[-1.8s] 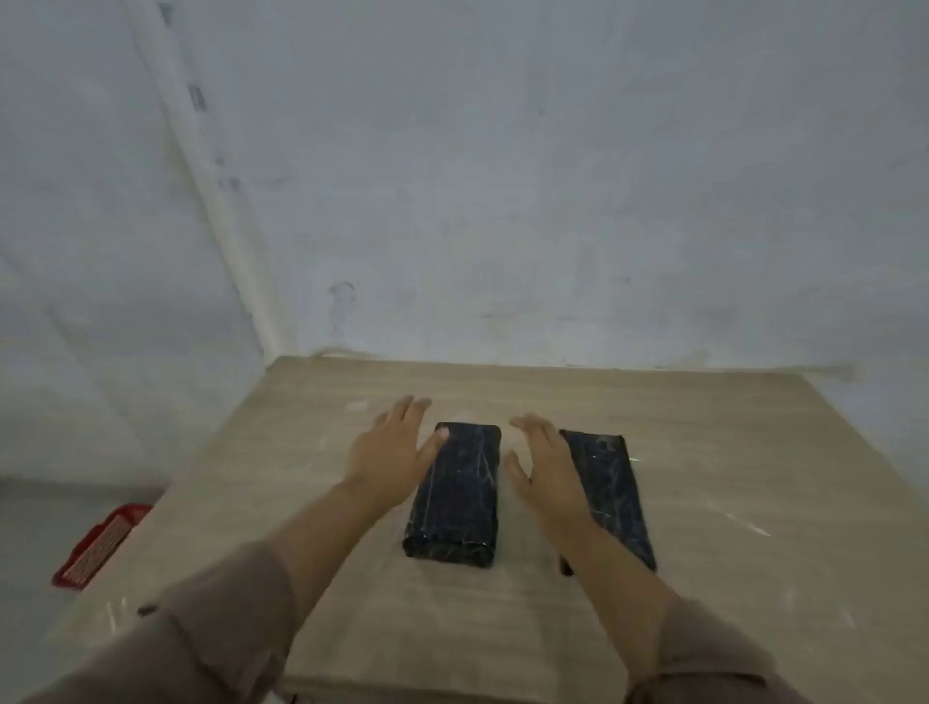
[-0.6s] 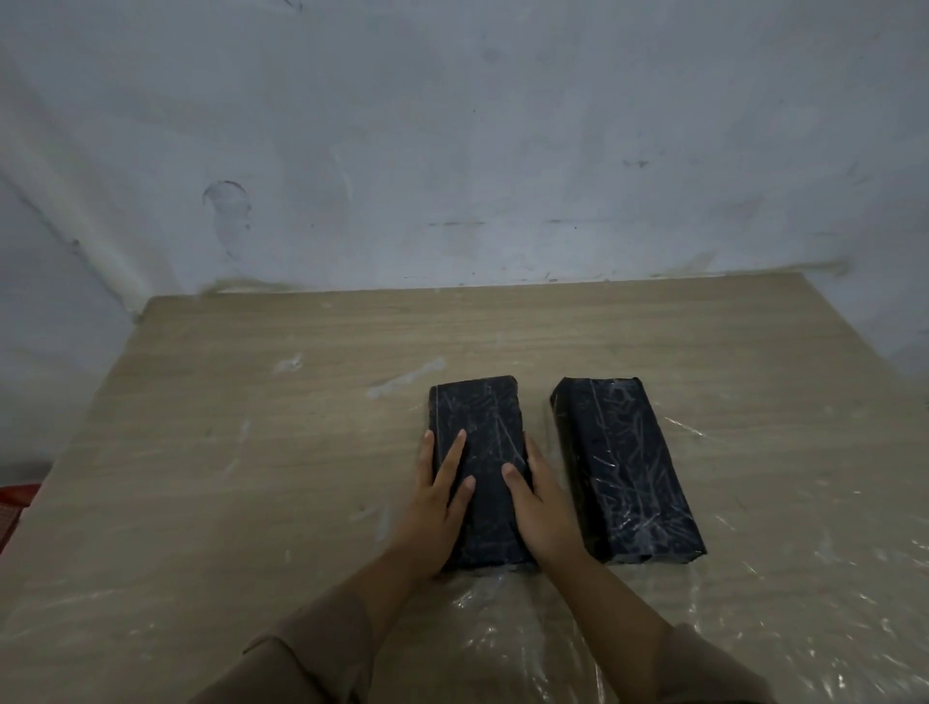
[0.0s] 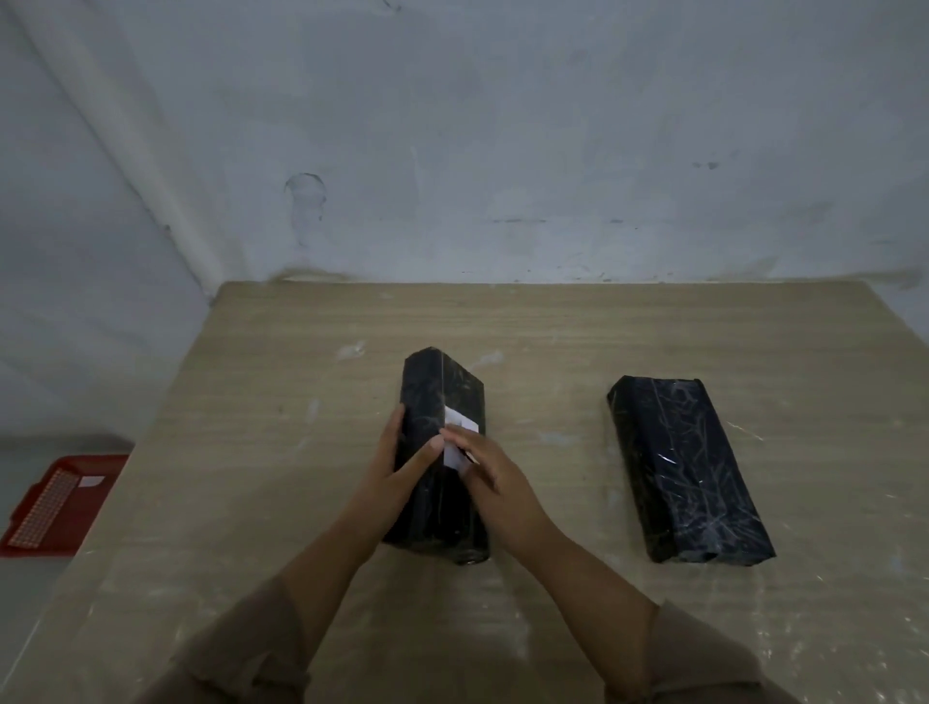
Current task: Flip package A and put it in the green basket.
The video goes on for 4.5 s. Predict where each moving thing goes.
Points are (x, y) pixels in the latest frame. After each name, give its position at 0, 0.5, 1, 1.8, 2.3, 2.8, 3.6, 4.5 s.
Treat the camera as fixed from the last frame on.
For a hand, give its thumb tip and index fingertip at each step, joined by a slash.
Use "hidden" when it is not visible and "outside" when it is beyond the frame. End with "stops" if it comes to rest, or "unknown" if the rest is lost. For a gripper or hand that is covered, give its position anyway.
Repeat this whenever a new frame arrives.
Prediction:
black wrapped package labeled A: (440, 456) (412, 462) (472, 497) (505, 497) (492, 487) (478, 479) (489, 560) (16, 601)
left hand: (441, 439)/(416, 398) (380, 461)/(379, 438) (447, 460)/(457, 437) (460, 489)/(452, 440) (439, 484)/(434, 437) (427, 479)/(423, 435) (371, 530)/(360, 479) outside
right hand: (457, 461)/(441, 432) (403, 499)/(394, 456) (488, 437)/(480, 412) (553, 454)/(598, 421) (545, 450)/(580, 428) (534, 430)/(565, 408) (569, 501)/(592, 457) (154, 531)/(216, 486)

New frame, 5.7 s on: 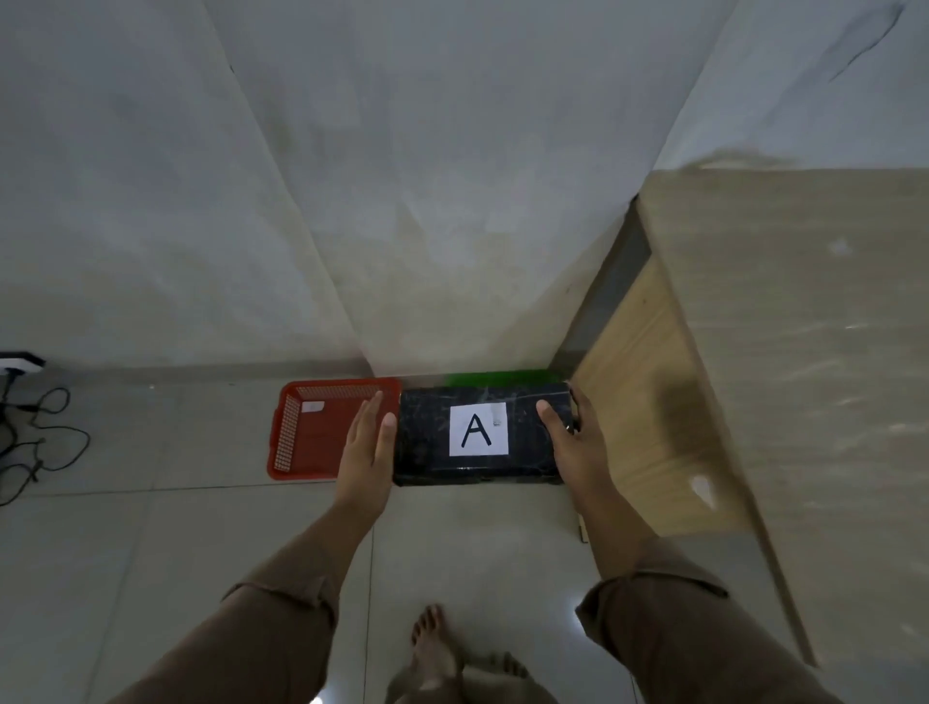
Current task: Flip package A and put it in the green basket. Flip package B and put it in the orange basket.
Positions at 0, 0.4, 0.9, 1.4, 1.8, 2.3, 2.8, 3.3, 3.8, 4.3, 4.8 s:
black wrapped package labeled A: (483, 433) (497, 447) (508, 432) (507, 436) (511, 439) (515, 442) (519, 444) (519, 444) (519, 444) (519, 444) hidden
left hand: (390, 415)/(381, 389) (439, 440)/(429, 425) (486, 457)/(467, 431) (489, 460)/(467, 430) (487, 461)/(467, 431) (486, 460)/(465, 431) (481, 457)/(465, 431) (466, 395)/(453, 368) (514, 406)/(483, 350) (686, 524)/(629, 425) outside
right hand: (541, 401)/(560, 378) (531, 430)/(548, 421) (527, 418)/(545, 407) (510, 422)/(527, 400) (490, 448)/(500, 412) (500, 452)/(505, 416) (503, 436)/(516, 411) (497, 389)/(511, 358) (615, 360)/(623, 292) (762, 504)/(775, 414) outside

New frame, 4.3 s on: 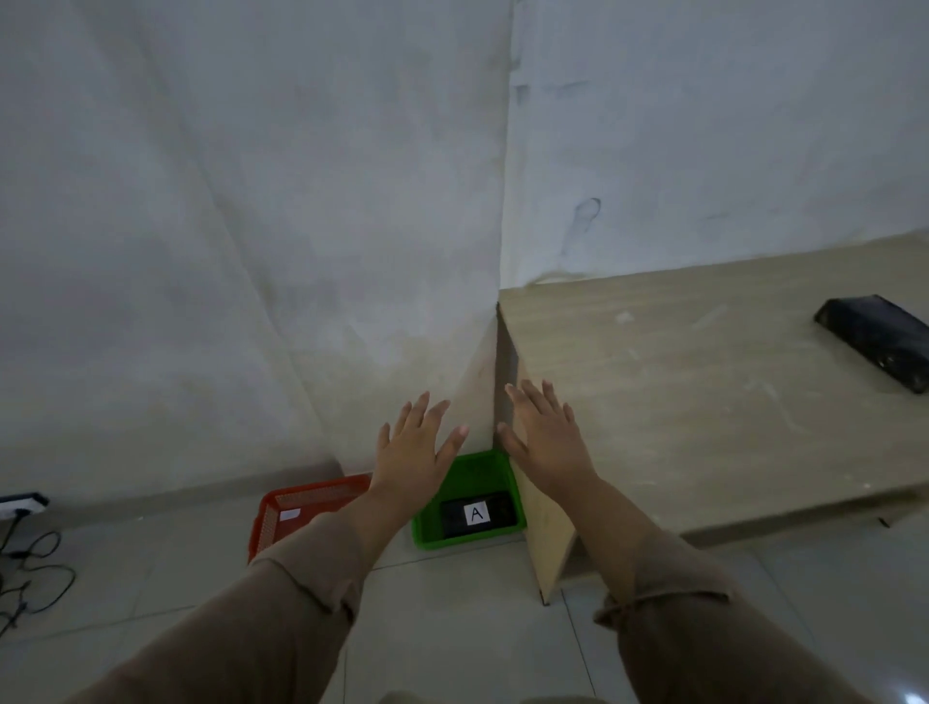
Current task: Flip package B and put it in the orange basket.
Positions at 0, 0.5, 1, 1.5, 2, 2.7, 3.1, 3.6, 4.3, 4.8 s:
black wrapped package labeled B: (881, 340) (881, 340) (881, 340) (881, 340) (888, 355) (874, 350) (841, 348) (800, 371) (817, 366) (857, 370)
left hand: (461, 428)/(444, 397) (663, 384)/(635, 361) (815, 371)/(779, 353) (873, 329)/(833, 314) (917, 331)/(876, 317) (911, 341)/(876, 321) (880, 311)/(842, 300) (809, 358)/(788, 351) (831, 339)/(803, 319) outside/(841, 353)
right hand: (502, 418)/(510, 381) (706, 389)/(705, 355) (840, 378)/(833, 352) (885, 331)/(876, 315) outside/(917, 307) outside/(919, 308) (884, 322)/(869, 315) (850, 357)/(827, 347) (900, 373)/(883, 372) outside/(912, 341)

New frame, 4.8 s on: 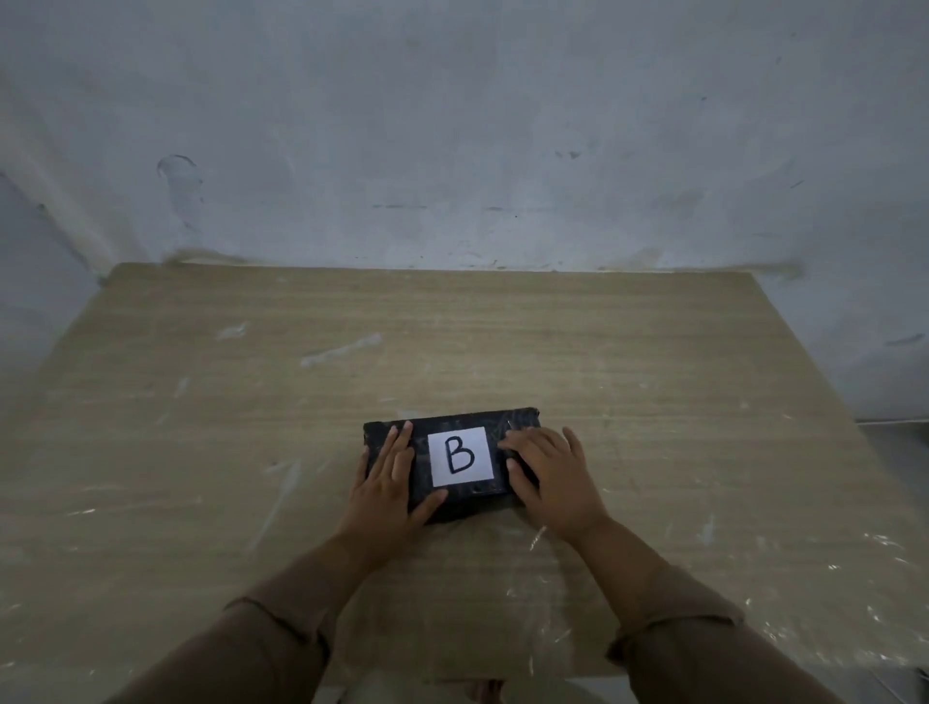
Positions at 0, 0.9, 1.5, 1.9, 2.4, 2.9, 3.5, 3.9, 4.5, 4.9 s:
black wrapped package labeled B: (456, 462) (462, 453) (469, 453) (401, 457) (321, 455) (248, 478) outside outside outside outside
left hand: (446, 489)/(414, 440) (425, 431)/(389, 398) (429, 424)/(381, 392) (337, 435)/(322, 412) (240, 433)/(232, 407) (150, 470)/(147, 446) outside outside outside outside
right hand: (510, 459)/(501, 443) (521, 443)/(520, 408) (522, 446)/(551, 407) (468, 421)/(483, 397) (402, 439)/(422, 406) (326, 469)/(344, 425) (95, 457)/(131, 414) outside/(9, 422) outside outside

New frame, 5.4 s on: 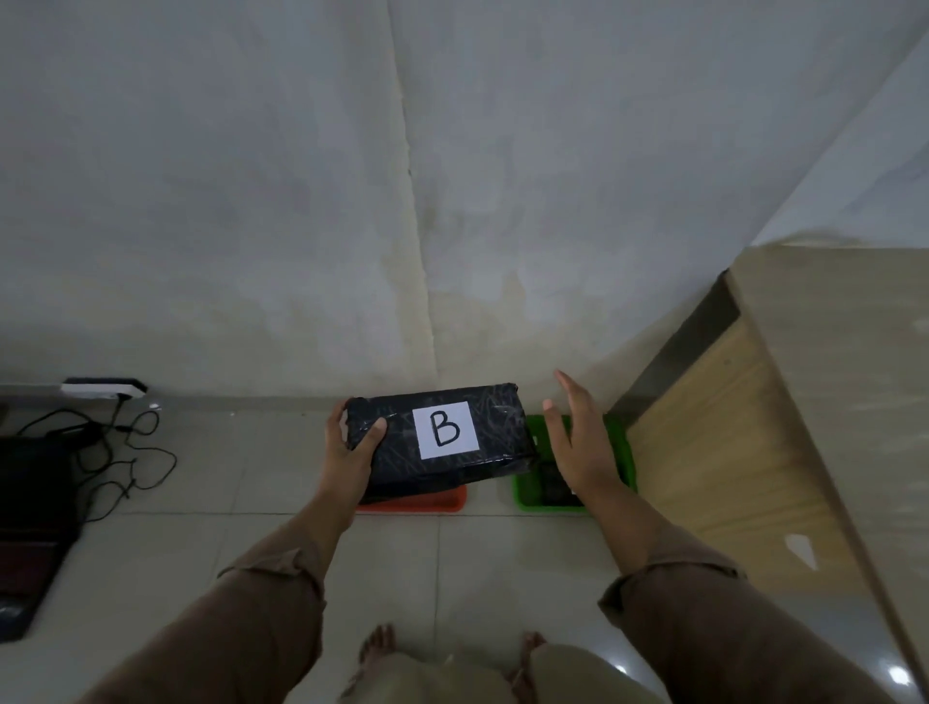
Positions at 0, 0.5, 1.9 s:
black wrapped package labeled B: (440, 438) (377, 445) (419, 484)
left hand: (383, 420)/(354, 398) (337, 425)/(322, 407) (398, 479)/(377, 464)
right hand: (546, 400)/(556, 368) (443, 423)/(458, 404) (460, 470)/(463, 452)

